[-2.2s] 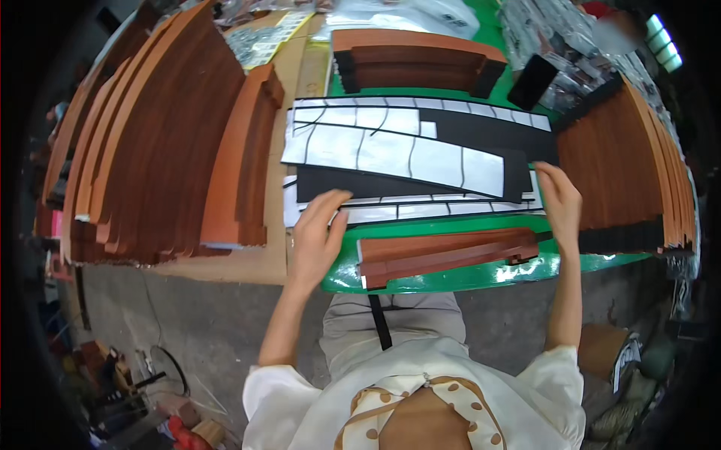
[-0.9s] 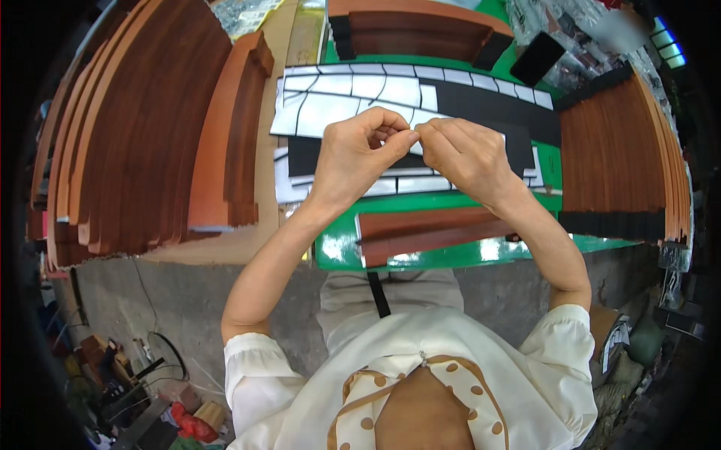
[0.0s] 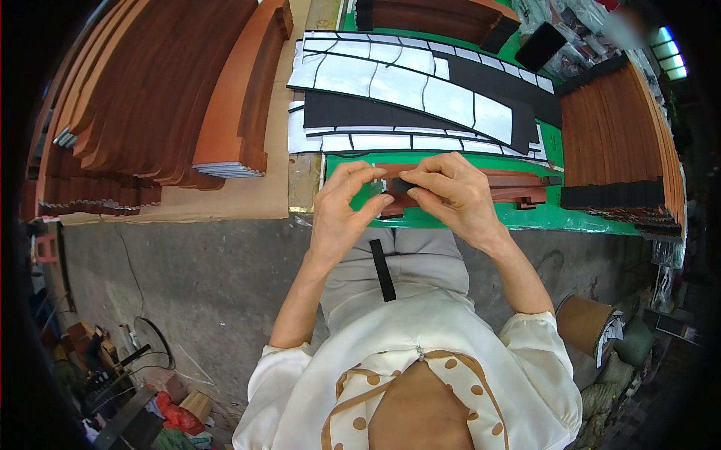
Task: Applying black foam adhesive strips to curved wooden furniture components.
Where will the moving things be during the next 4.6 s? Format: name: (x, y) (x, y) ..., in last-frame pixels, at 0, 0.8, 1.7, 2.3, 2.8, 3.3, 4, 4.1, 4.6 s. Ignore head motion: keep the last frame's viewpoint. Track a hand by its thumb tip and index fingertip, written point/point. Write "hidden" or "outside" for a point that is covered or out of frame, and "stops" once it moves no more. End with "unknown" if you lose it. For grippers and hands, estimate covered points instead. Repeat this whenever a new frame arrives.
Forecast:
notched wooden board: (487, 187) (483, 184) (463, 190) (459, 182) stops
notched wooden board: (233, 81) (233, 81) (233, 81) (233, 81) (237, 77) (233, 51) (479, 183) (476, 180) (472, 185)
left hand: (387, 200)/(378, 173) (386, 198)/(381, 179) (374, 197)/(379, 181) (372, 207)/(369, 194) (236, 154)/(217, 134) (192, 142)/(189, 111) (401, 202)/(403, 189) (393, 196)/(394, 178) (408, 112)/(415, 82)
right hand: (414, 195)/(408, 176) (408, 196)/(401, 178) (467, 184)/(469, 168) (545, 194)/(547, 184) (552, 191)/(551, 181) (541, 187)/(538, 181) (512, 195)/(519, 176) (502, 193)/(505, 171) (483, 94)/(478, 80)

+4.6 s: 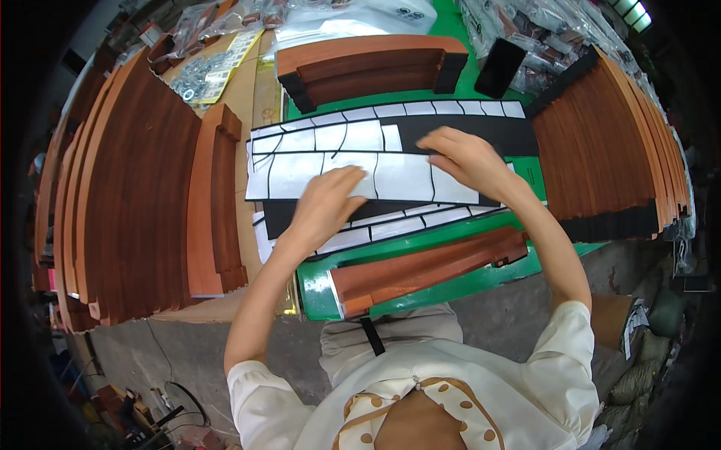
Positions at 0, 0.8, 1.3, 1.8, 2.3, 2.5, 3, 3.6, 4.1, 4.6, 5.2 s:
notched wooden board: (434, 273) (434, 273) (434, 273) (434, 273) (468, 262) (469, 259) (467, 254) (446, 267) stops
black foam strip: hidden (392, 112) (376, 258) (367, 304) (358, 297) (359, 295) (364, 299) stops
left hand: (361, 204)/(361, 171) (376, 150)/(375, 137) (367, 259)/(364, 238) (355, 310)/(338, 283) (357, 300)/(348, 284) (355, 299)/(347, 285) (352, 301)/(352, 289) (339, 283)/(340, 261) (393, 212)/(406, 197) (437, 202)/(452, 190) (452, 201)/(457, 187)
right hand: (435, 164)/(427, 149) (401, 115)/(397, 115) (397, 258)/(390, 240) (383, 302)/(375, 287) (379, 297)/(372, 284) unknown

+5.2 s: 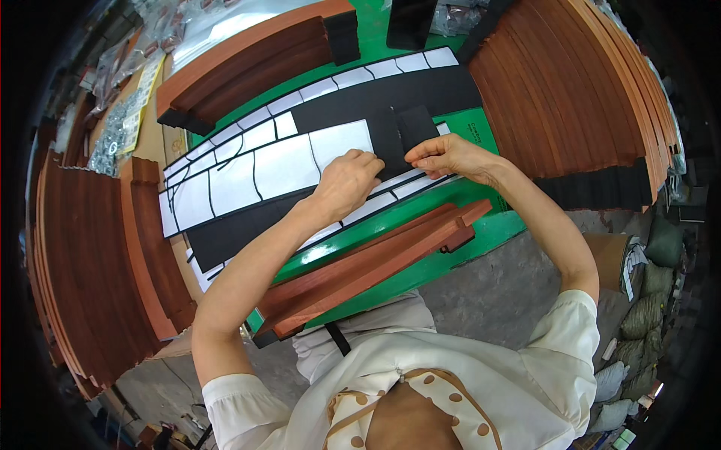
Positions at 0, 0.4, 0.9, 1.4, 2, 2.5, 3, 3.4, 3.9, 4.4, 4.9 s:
white-backed foam sheet: (276, 169) (272, 171) (273, 170) (274, 171) (274, 172) (276, 170) (275, 183) (274, 190) (272, 188) (265, 161) (259, 174)
left hand: (376, 185)/(380, 168) (392, 169)/(369, 171) (396, 170)/(374, 171) (391, 169)/(371, 175) (375, 173)/(376, 173) (378, 179)/(373, 165) (378, 181)/(371, 163) (379, 183)/(374, 165) (385, 172)/(378, 176) (383, 177)/(373, 173) (370, 181)/(360, 186)
right hand: (413, 166)/(407, 164) (396, 166)/(387, 164) (388, 144)/(396, 159) (387, 147)/(393, 161) (390, 147)/(393, 152) (396, 152)/(392, 147) (393, 156)/(382, 148) (394, 147)/(387, 138) (402, 161)/(388, 142) (402, 167)/(386, 156) (389, 159)/(379, 147)

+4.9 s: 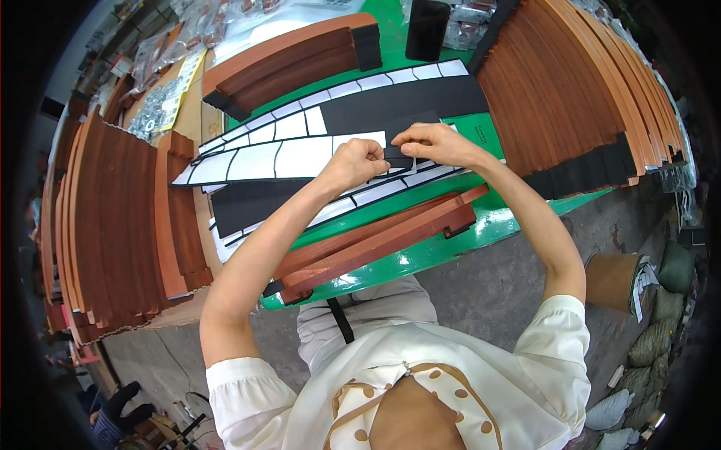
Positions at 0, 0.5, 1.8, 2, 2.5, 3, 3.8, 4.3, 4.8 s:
black foam strip: hidden (403, 169) (360, 152) (374, 146) (332, 248) (350, 260) (463, 243) (470, 196) (468, 196)
black foam strip: hidden (398, 160) (348, 175) (286, 139) (315, 168) (275, 177) (372, 172) (458, 129) (446, 128)
left hand: (387, 167)/(378, 171) (382, 176)/(377, 177) (330, 193)/(331, 181) (299, 191)/(291, 161) (323, 245)/(285, 195) (324, 249)/(274, 194) (403, 238)/(371, 184) (456, 208)/(445, 148) (457, 210)/(438, 146)
right hand: (405, 149)/(398, 140) (410, 186)/(403, 169) (367, 154)/(363, 150) (377, 152)/(370, 146) (348, 247)/(333, 237) (380, 259)/(370, 245) (476, 248)/(476, 237) (486, 198)/(479, 186) (482, 200)/(475, 190)

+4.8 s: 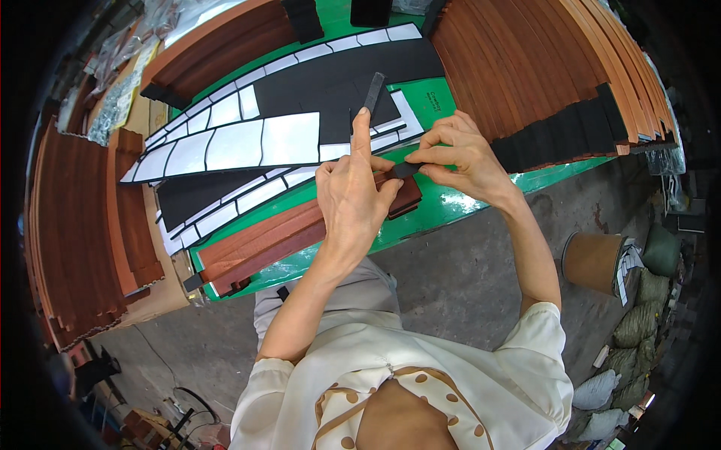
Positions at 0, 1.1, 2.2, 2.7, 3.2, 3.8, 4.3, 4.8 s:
notched wooden board: (302, 227) (302, 228) (306, 226) (305, 226) (303, 219) (303, 219) (277, 236) (296, 212)
black foam strip: (404, 170) (403, 171) (409, 166) (408, 166) (415, 164) (422, 161) hidden hidden
black foam strip: (373, 92) (379, 96) (396, 108) (405, 119) (433, 142) (212, 191) (125, 275) (135, 269)
left hand: (395, 186)/(360, 113) (393, 185)/(365, 115) (390, 182)/(379, 124) (389, 182)/(383, 129) (394, 180)/(403, 148) (246, 262)/(189, 229) (161, 294)/(129, 282) (165, 291)/(138, 281)
right hand: (425, 173)/(414, 162) (425, 174)/(414, 160) (432, 172)/(422, 150) (423, 177)/(417, 152) (413, 151)/(424, 128) (453, 116)/(446, 99) (272, 239)/(260, 209) (334, 205)/(308, 193)

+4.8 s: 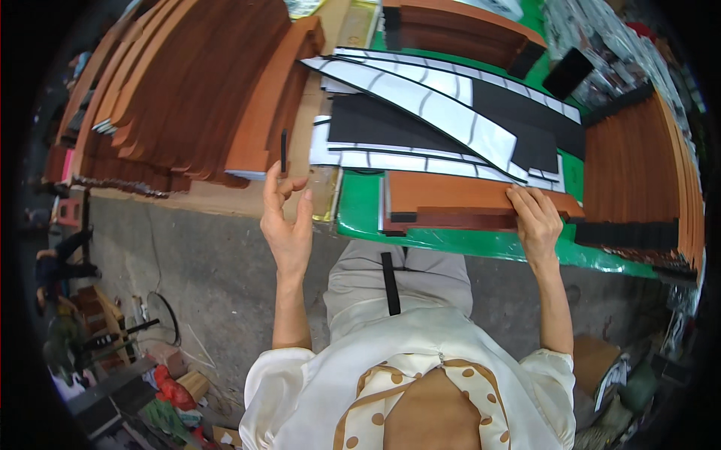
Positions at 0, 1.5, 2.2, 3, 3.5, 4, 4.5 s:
notched wooden board: (484, 199) (485, 221) stops
notched wooden board: (264, 96) (268, 93) (492, 198) (479, 195) (517, 201) stops
black foam strip: (284, 151) (257, 121) (398, 186) (419, 153) (462, 191) (531, 220) (596, 228)
left hand: (308, 195)/(278, 165) (239, 154)/(236, 131) (367, 199)/(377, 183) (398, 179)/(401, 157) (429, 188)/(449, 181) (504, 215)/(515, 211) (556, 209)/(565, 159)
right hand: (517, 210)/(514, 192) (270, 99)/(257, 96) (469, 210)/(477, 196) (481, 191)/(493, 169) (493, 201)/(492, 186) (547, 235)/(552, 222) (597, 240)/(607, 229)

